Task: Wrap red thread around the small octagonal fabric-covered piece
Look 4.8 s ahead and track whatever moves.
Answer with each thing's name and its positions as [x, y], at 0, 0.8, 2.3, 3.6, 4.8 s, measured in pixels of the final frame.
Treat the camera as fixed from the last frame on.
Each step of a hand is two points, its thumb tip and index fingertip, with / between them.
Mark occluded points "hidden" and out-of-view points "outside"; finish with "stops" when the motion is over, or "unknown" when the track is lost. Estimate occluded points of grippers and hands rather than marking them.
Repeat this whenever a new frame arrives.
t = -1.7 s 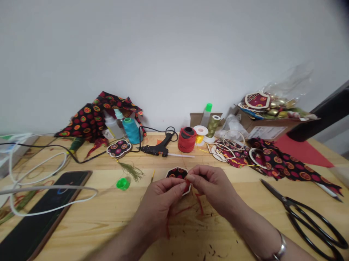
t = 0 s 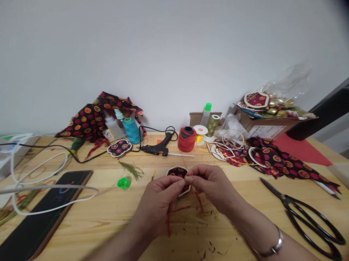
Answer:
red cord: [186, 180] [187, 179] [192, 185] [190, 191] [183, 187]
left hand: [186, 181]/[188, 184] [185, 181]/[187, 189] [185, 186]/[189, 173] [187, 187]/[187, 191] [182, 179]/[183, 183]
right hand: [187, 179]/[187, 180] [190, 176]/[188, 178] [189, 176]/[192, 180] [187, 183]/[188, 185] [184, 184]/[183, 189]

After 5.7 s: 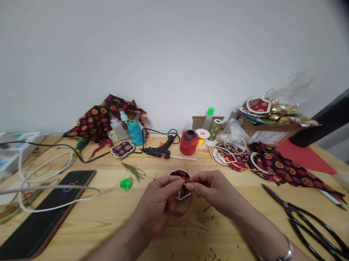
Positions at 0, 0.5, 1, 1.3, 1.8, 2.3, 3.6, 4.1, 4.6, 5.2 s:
red cord: [184, 190] [179, 192] [179, 195] [187, 188] [192, 192] [187, 184] [189, 185] [188, 183] [187, 181] [187, 183]
left hand: [183, 180]/[185, 184] [180, 176]/[181, 180] [181, 177]/[180, 183] [184, 182]/[185, 186] [191, 188]/[192, 191] [187, 183]/[189, 188] [190, 187]/[192, 190] [189, 185]/[191, 190] stops
right hand: [187, 185]/[185, 190] [185, 195]/[186, 208] [192, 192]/[187, 193] [189, 179]/[188, 177] [192, 180]/[193, 186] [193, 173]/[185, 177] [190, 181]/[189, 184] [190, 181]/[189, 185] [189, 177]/[183, 181] [189, 181]/[189, 183]

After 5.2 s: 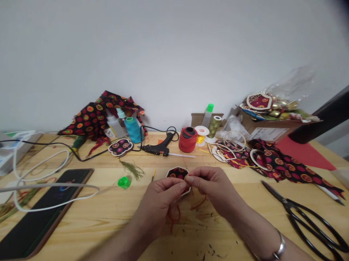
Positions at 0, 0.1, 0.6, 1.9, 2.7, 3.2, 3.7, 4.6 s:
red cord: [186, 181] [186, 181] [186, 181] [190, 186] [187, 180] [184, 180] [184, 182] [191, 176]
left hand: [185, 182]/[188, 188] [185, 182]/[188, 187] [187, 182]/[189, 188] [186, 181]/[189, 174] [184, 180]/[188, 187] [183, 180]/[186, 186] [184, 181]/[186, 188] [184, 179]/[185, 182]
right hand: [187, 179]/[187, 181] [188, 178]/[188, 181] [188, 177]/[188, 181] [190, 179]/[188, 184] [189, 171]/[185, 181] [186, 176]/[185, 182] [184, 179]/[185, 182] [194, 172]/[192, 176]

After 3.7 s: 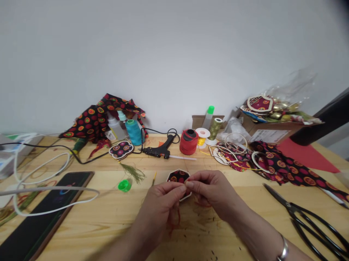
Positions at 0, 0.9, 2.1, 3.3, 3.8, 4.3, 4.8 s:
red cord: [185, 186] [193, 179] [189, 187] [189, 199] [190, 199] [185, 185] [179, 188]
left hand: [186, 185]/[188, 192] [186, 183]/[187, 185] [185, 187]/[189, 174] [191, 194]/[192, 196] [189, 189]/[190, 194] [182, 180]/[184, 184] [180, 178]/[182, 182]
right hand: [186, 183]/[187, 185] [196, 175]/[194, 179] [188, 183]/[192, 190] [187, 188]/[190, 191] [186, 184]/[189, 187] [190, 181]/[187, 188] [185, 211]/[183, 217]

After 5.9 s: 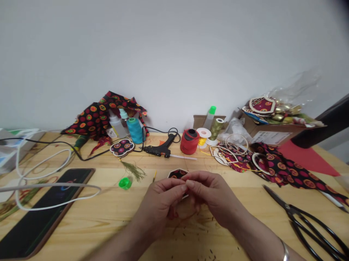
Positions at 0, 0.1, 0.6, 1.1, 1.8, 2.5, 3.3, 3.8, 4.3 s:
red cord: [185, 190] [186, 190] [190, 190] [191, 190] [190, 186] [191, 180] [199, 180] [195, 188] [190, 192]
left hand: [187, 184]/[190, 189] [187, 185]/[191, 189] [190, 188]/[193, 190] [191, 188]/[195, 189] [187, 184]/[189, 191] [187, 184]/[188, 188] [178, 182]/[184, 198] [180, 183]/[183, 164] [189, 186]/[194, 187]
right hand: [187, 181]/[183, 181] [187, 182]/[184, 182] [190, 182]/[190, 186] [191, 181]/[192, 184] [188, 183]/[189, 184] [196, 176]/[194, 181] [200, 167]/[203, 173] [194, 180]/[197, 185] [189, 184]/[191, 188]

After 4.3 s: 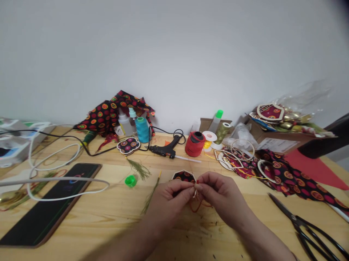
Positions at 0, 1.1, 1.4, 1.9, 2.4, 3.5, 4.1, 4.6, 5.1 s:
red cord: [196, 194] [195, 194] [192, 190] [184, 184] [188, 181] [195, 186] [197, 187] [195, 185] [194, 186]
left hand: [195, 188]/[200, 189] [195, 187]/[198, 192] [190, 180]/[194, 183] [186, 178]/[186, 182] [187, 180]/[188, 182] [194, 185]/[196, 191] [195, 186]/[198, 190] [194, 184]/[195, 190] [194, 184]/[194, 193]
right hand: [196, 186]/[197, 190] [194, 182]/[194, 185] [201, 180]/[199, 191] [187, 214]/[183, 218] [203, 172]/[200, 182] [194, 181]/[194, 185] stops

